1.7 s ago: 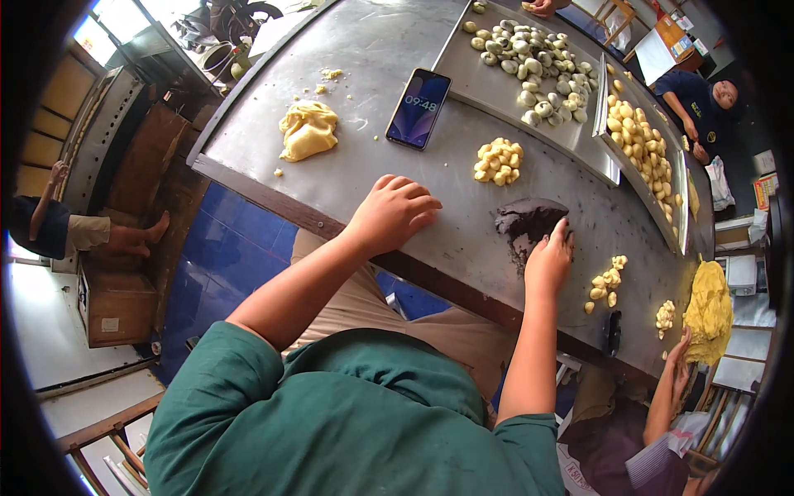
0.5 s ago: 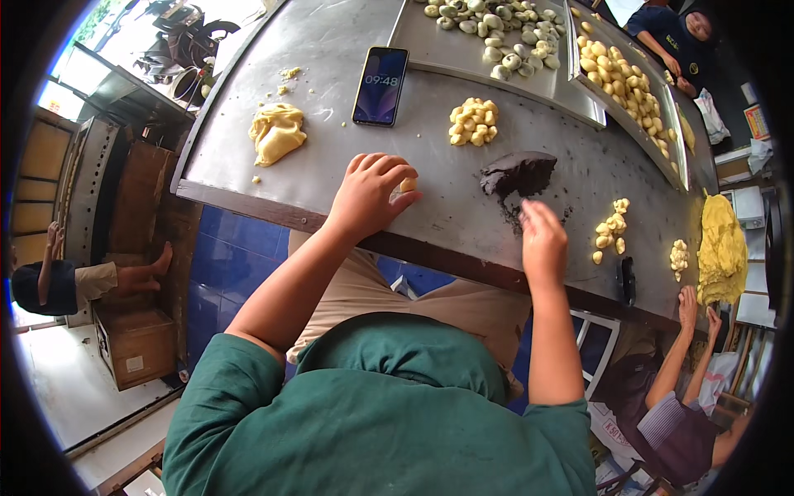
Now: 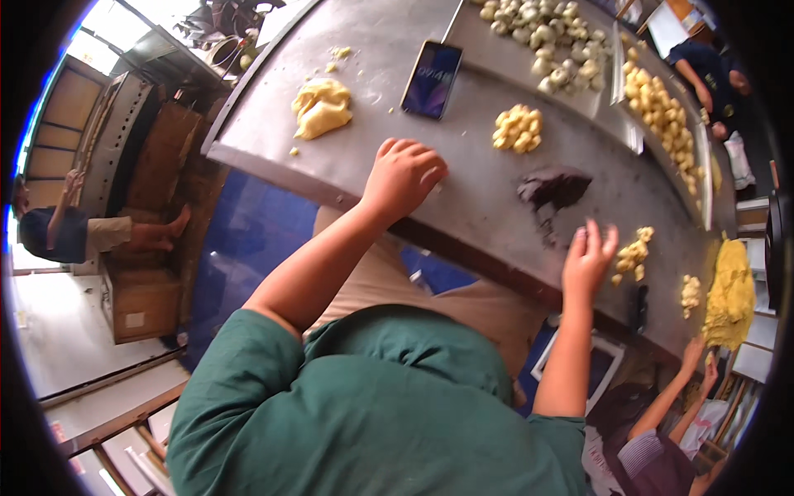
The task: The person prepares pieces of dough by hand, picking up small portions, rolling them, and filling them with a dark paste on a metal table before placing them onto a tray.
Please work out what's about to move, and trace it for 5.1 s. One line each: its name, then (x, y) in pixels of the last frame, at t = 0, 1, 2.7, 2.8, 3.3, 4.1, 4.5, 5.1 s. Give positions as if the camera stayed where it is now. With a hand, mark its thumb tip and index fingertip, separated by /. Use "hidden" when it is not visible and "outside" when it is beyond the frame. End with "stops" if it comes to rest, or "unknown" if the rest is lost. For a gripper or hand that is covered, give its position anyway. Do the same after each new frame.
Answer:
small portion of dark paste: hidden hidden (496, 227) (482, 236) (487, 226) (506, 217) (486, 224) (492, 226)
left hand: (443, 179)/(442, 170) (479, 135)/(470, 141) (472, 248)/(483, 221) (465, 250)/(478, 223) (469, 244)/(474, 216) (485, 238)/(483, 221) (492, 196)/(490, 141) (487, 178)/(463, 128)
right hand: (582, 234)/(589, 221) (505, 232)/(504, 221) (485, 251)/(484, 230) (479, 248)/(472, 230) (478, 238)/(474, 223) (495, 218)/(521, 174) (499, 209)/(485, 201) (488, 220)/(503, 203)

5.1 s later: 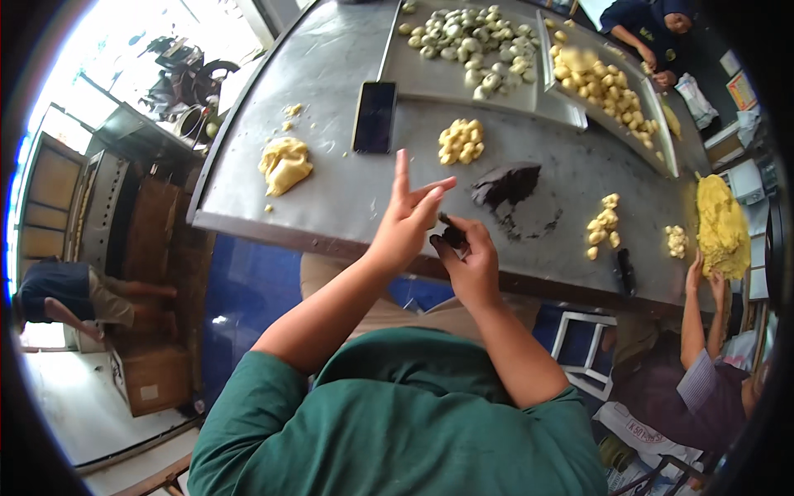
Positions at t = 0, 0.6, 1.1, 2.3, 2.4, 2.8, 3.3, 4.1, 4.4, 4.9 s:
small yellow dough piece: hidden hidden hidden hidden hidden hidden hidden hidden (467, 126) (432, 162)
small portion of dark paste: (453, 236) (518, 172) hidden (525, 231) (523, 230) (516, 227) (507, 222) (552, 206) (562, 214) (564, 217)
left hand: (434, 194)/(404, 155) (391, 195)/(384, 161) (381, 201)/(385, 163) (393, 211)/(413, 173) (392, 210)/(411, 174) (395, 206)/(413, 172) (399, 193)/(403, 165) (382, 172)/(387, 151) (463, 156)/(473, 141) (426, 188)/(425, 175)
right hand: (447, 231)/(456, 212) (516, 197)/(514, 190) (516, 213)/(520, 207) (528, 227)/(534, 214) (533, 241)/(539, 224) (547, 227)/(555, 208) (516, 230)/(517, 205) (544, 201)/(564, 190) (550, 203)/(570, 193) (556, 210)/(569, 195)

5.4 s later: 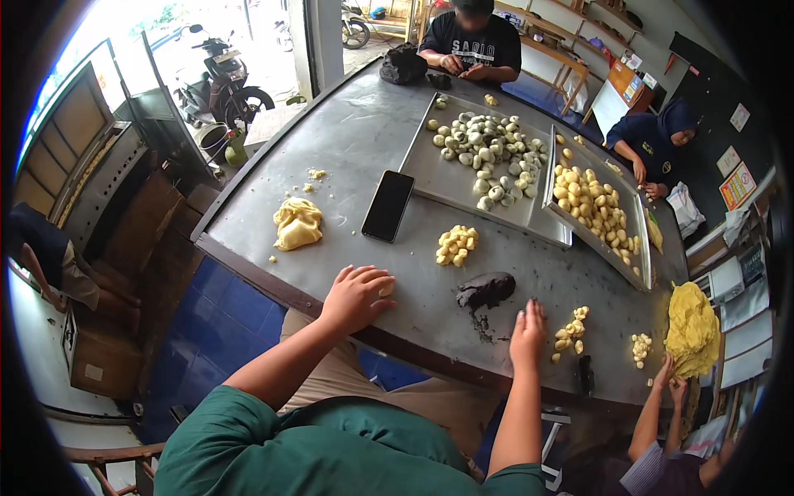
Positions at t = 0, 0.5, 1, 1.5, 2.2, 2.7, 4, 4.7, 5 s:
small yellow dough piece: (386, 289) (384, 292) (382, 294) hidden hidden (380, 290) (383, 288) (399, 346) (400, 346)
small portion of dark paste: hidden hidden hidden hidden (505, 341) (506, 319) (484, 330) (407, 344) (411, 346)
left hand: (390, 293)/(391, 283) (393, 293)/(391, 283) (394, 295)/(393, 282) (394, 298)/(391, 284) (394, 293)/(394, 282) (395, 265)/(388, 264) (378, 282)/(372, 279) (407, 351)/(413, 336) (409, 356)/(408, 335)
right hand: (523, 316)/(532, 303) (503, 311)/(514, 293) (487, 327)/(488, 314) (494, 336)/(498, 324) (503, 333)/(512, 315) (501, 315)/(515, 295) (483, 332)/(489, 320) (416, 356)/(409, 341) (414, 356)/(409, 340)

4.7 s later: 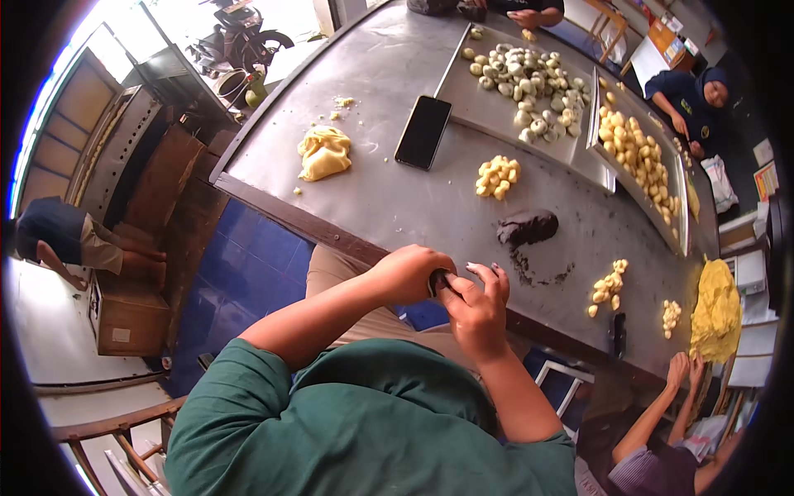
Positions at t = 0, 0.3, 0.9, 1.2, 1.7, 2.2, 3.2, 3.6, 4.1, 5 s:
small yellow dough piece: (433, 284) (434, 284) (442, 271) (448, 261) (442, 283) hidden hidden (401, 248) hidden hidden
small portion of dark paste: (442, 281) (446, 284) (459, 277) (453, 280) (480, 255) (463, 265) (546, 241) (540, 242) (542, 241) (553, 241)
left hand: (441, 289)/(448, 273) (443, 294)/(442, 272) (445, 287)/(447, 263) (447, 285)/(450, 261) (453, 291)/(455, 274) (463, 251)/(458, 195) (438, 222)/(444, 195) (406, 256)/(408, 232) (487, 194)/(474, 178) (440, 229)/(438, 217)
right hand: (451, 295)/(444, 278) (448, 295)/(444, 277) (454, 290)/(448, 276) (447, 287)/(443, 271) (451, 277)/(480, 233) (471, 261)/(456, 249) (537, 235)/(551, 225) (533, 237)/(546, 225) (535, 237)/(547, 225) (545, 235)/(555, 227)

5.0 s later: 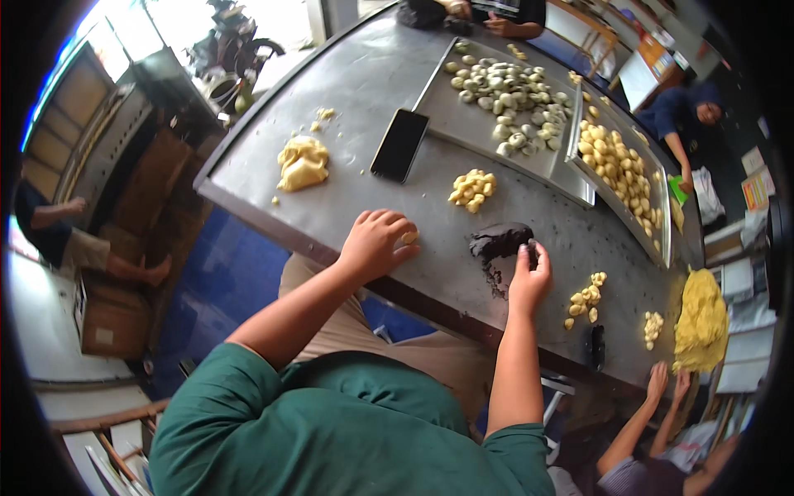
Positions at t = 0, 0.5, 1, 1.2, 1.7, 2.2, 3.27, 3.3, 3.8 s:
right hand: (523, 248)/(533, 240) (519, 271)/(522, 257) (526, 268)/(532, 261) (505, 276)/(504, 266) (528, 277)/(533, 265) (516, 264)/(519, 249) (521, 290)/(524, 280) (512, 292)/(514, 282) (488, 283)/(489, 266)

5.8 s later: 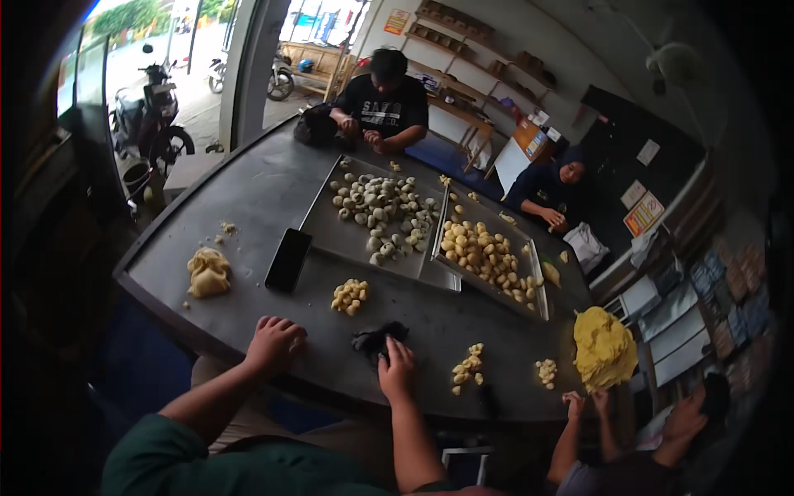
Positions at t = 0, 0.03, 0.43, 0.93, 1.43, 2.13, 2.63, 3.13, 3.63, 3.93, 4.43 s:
small yellow dough piece: hidden hidden hidden (291, 341) (294, 341) (298, 342) (338, 360) (329, 368) (317, 365) (318, 377) (321, 376)
small portion of dark paste: hidden hidden hidden hidden (400, 356) (397, 356) (347, 366) (328, 376) (326, 374) (327, 382) (362, 358)
left hand: (306, 345)/(306, 335) (306, 345)/(307, 336) (302, 352)/(300, 341) (292, 347)/(291, 343) (349, 314)/(338, 314) (291, 336)/(290, 328) (315, 345)/(333, 351) (331, 394)/(329, 372) (329, 385)/(324, 362) (326, 395)/(324, 370) (339, 392)/(341, 373)
right hand: (384, 358)/(393, 340) (382, 359)/(390, 340) (375, 359)/(388, 341) (382, 357)/(392, 341) (392, 357)/(405, 339) (384, 357)/(401, 338) (351, 378)/(358, 368) (332, 390)/(326, 379) (328, 383)/(326, 366) (327, 384)/(323, 373) (344, 371)/(358, 340)

